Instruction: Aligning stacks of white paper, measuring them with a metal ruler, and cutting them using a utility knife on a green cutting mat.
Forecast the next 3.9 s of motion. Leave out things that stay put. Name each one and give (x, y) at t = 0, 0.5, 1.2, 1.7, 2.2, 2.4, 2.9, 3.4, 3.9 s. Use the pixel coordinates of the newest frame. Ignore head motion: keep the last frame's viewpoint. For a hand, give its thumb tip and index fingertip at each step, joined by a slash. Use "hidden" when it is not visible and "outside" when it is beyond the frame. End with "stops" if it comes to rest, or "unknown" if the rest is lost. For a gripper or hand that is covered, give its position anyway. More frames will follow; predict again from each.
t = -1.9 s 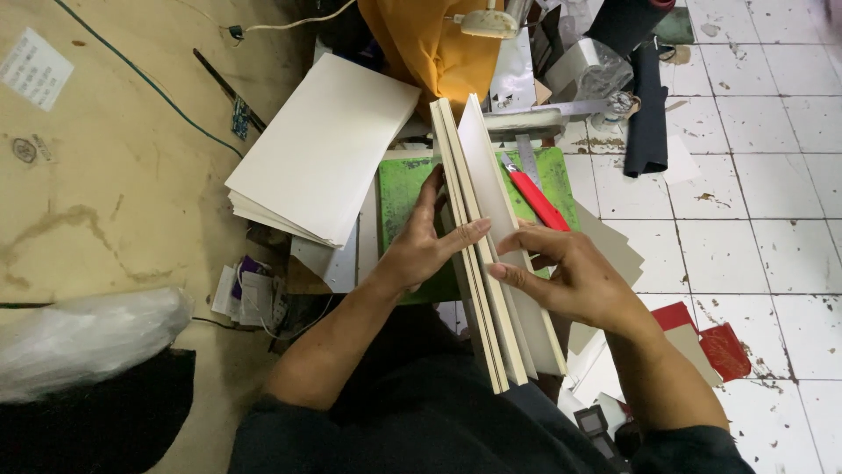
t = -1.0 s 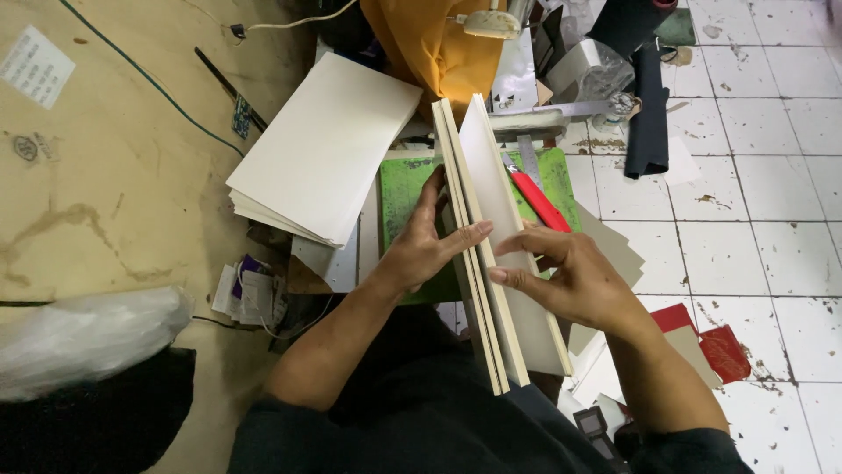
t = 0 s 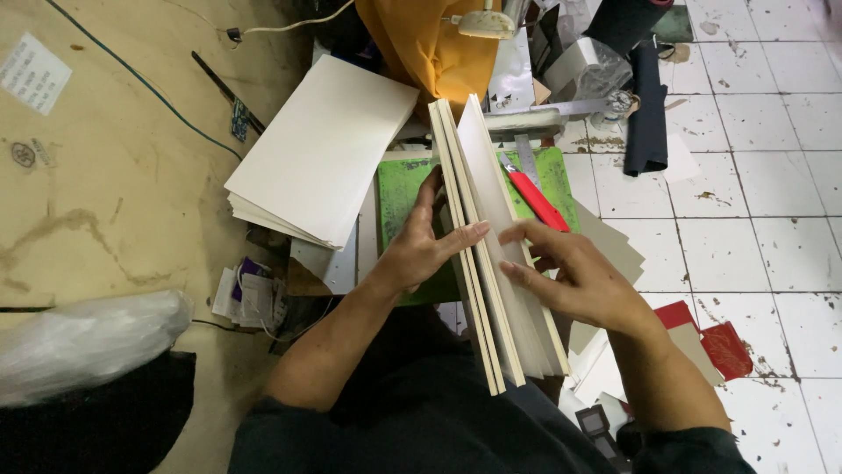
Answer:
right hand: (510, 263)/(496, 244) (494, 273)/(489, 250) (495, 270)/(489, 252) (500, 266)/(492, 251) (498, 266)/(489, 250) (499, 265)/(491, 249) (519, 263)/(498, 242) (496, 269)/(488, 255) (525, 266)/(511, 206)

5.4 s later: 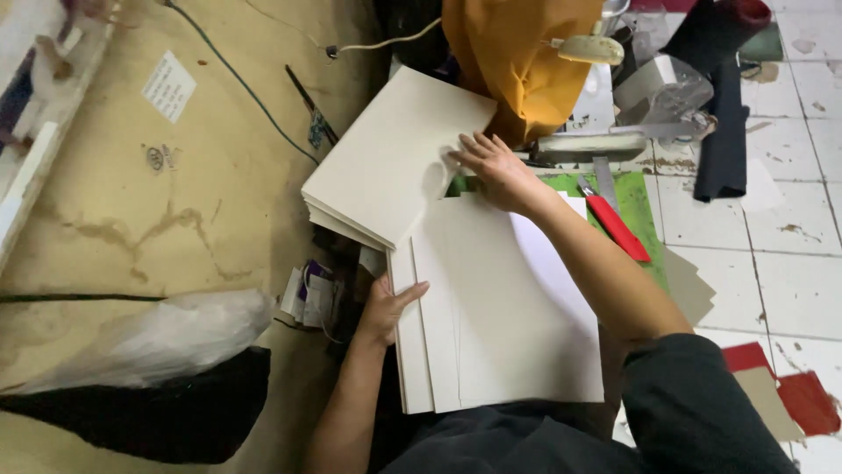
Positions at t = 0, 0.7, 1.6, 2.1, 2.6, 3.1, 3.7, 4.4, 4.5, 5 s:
bundle of white paper sheets: (497, 305) (457, 306) (580, 297) (718, 361) (673, 290) stops
left hand: (429, 285)/(418, 268) (451, 322)/(443, 302) (521, 326)/(533, 290) (502, 267)/(498, 234) (469, 236)/(447, 207) (434, 330)/(433, 346) (409, 450)/(398, 452) (494, 378)/(489, 391) outside outside
right hand: (478, 186)/(453, 156) (509, 317)/(546, 265) (725, 382)/(752, 350) (818, 382)/(840, 378) (744, 273)/(757, 260) (569, 267)/(574, 242) (553, 262)/(556, 237) (567, 301)/(564, 288) (560, 315)/(556, 303) (548, 354)/(541, 341)

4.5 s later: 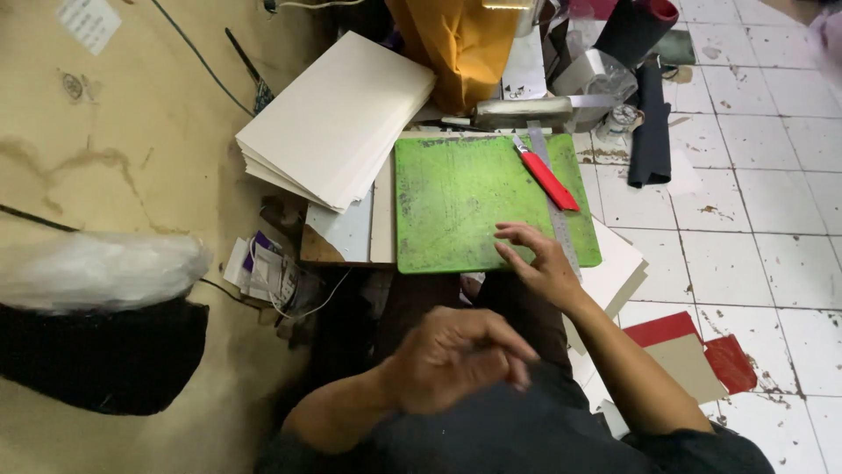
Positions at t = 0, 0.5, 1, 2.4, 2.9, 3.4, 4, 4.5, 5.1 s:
steel mug: hidden hidden hidden outside outside (645, 66) (646, 271) (579, 277) (583, 262)
steel mug lid: hidden hidden hidden outside outside (678, 37) (683, 270) (592, 247) (608, 190)
left hand: (499, 360)/(529, 352) outside/(597, 436) (538, 401)/(560, 409) unknown
right hand: (497, 246)/(493, 236) (486, 280)/(479, 270) (489, 257)/(483, 252) (542, 1)/outside outside/(545, 0) (679, 82)/(694, 106) (702, 306)/(697, 331) (601, 289)/(600, 307) (617, 281)/(617, 301)

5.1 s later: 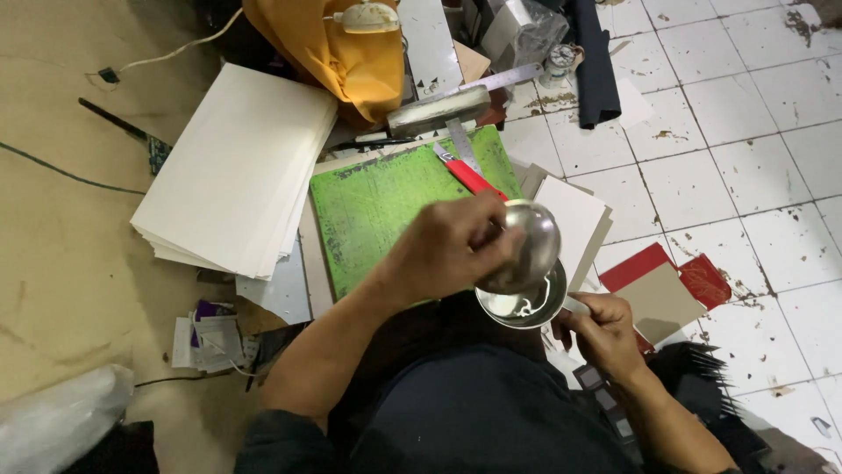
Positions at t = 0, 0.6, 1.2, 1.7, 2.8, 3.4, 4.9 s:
steel mug: (521, 298) (550, 368) (550, 369) (563, 364) (573, 333) (521, 311) outside
steel mug lid: (518, 245) (392, 206) (399, 208) (404, 206) (422, 222) (507, 311) outside
left hand: (518, 237)/(504, 228) (402, 230)/(393, 206) (380, 217)/(393, 207) (382, 214)/(399, 208) (410, 226)/(423, 204) (520, 295)/(509, 292) (411, 208)/(401, 198)
right hand: (557, 314)/(562, 334) (649, 359)/(660, 374) (685, 390)/(709, 391) (682, 379)/(727, 396) (627, 358)/(618, 364) (556, 326)/(553, 350) (436, 7)/(446, 5)

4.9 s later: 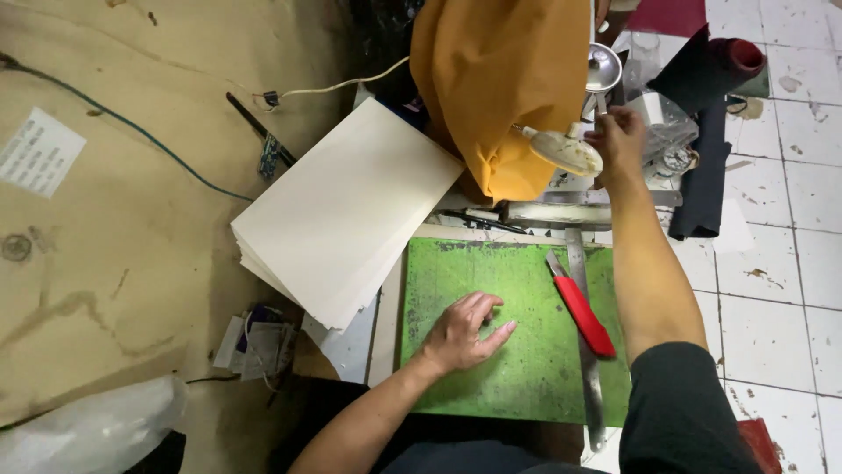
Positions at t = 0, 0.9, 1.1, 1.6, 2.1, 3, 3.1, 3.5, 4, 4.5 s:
steel mug: (599, 87) hidden hidden hidden hidden hidden hidden (598, 108) stops
pale orange cracker: hidden hidden hidden hidden hidden (384, 22) (379, 75) (494, 372) hidden hidden
left hand: (511, 327)/(503, 309) (371, 163)/(359, 147) (371, 157)/(353, 138) (370, 151)/(350, 134) (371, 154)/(351, 137) (385, 161)/(368, 147) (385, 164)/(370, 151) (432, 223)/(414, 191) (552, 329)/(550, 292) (562, 343)/(556, 303)
right hand: (599, 113)/(609, 112) (379, 6)/(379, 15) unknown

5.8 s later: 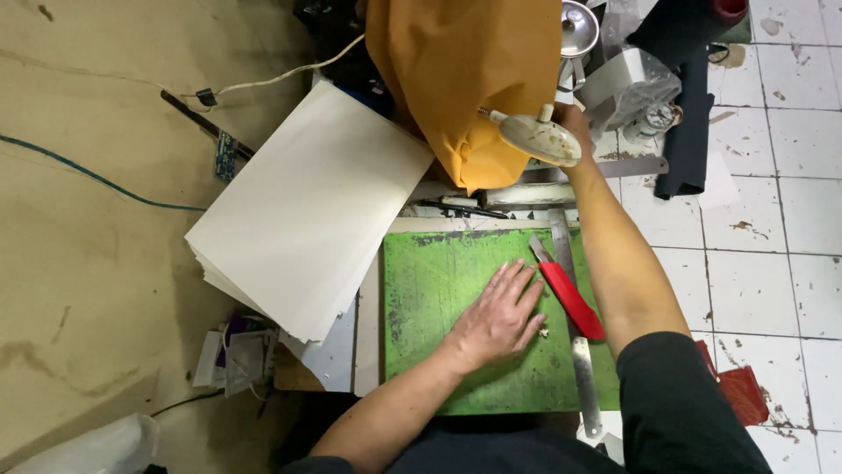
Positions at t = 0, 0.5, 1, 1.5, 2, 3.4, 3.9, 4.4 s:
thick stack of white paper: (308, 211) (308, 211) (308, 211) (308, 211) (308, 211) (308, 211) (321, 203) (325, 208)
left hand: (545, 318)/(543, 285) (549, 320)/(546, 284) (555, 324)/(548, 281) (553, 322)/(547, 281) (547, 317)/(548, 287) (359, 221)/(342, 197) (283, 170)/(247, 162) (288, 191)/(250, 179)
right hand: (540, 120)/(540, 123) (597, 165)/(593, 166) outside outside (572, 348)/(573, 338) outside (560, 320)/(582, 292) (572, 319)/(590, 303)

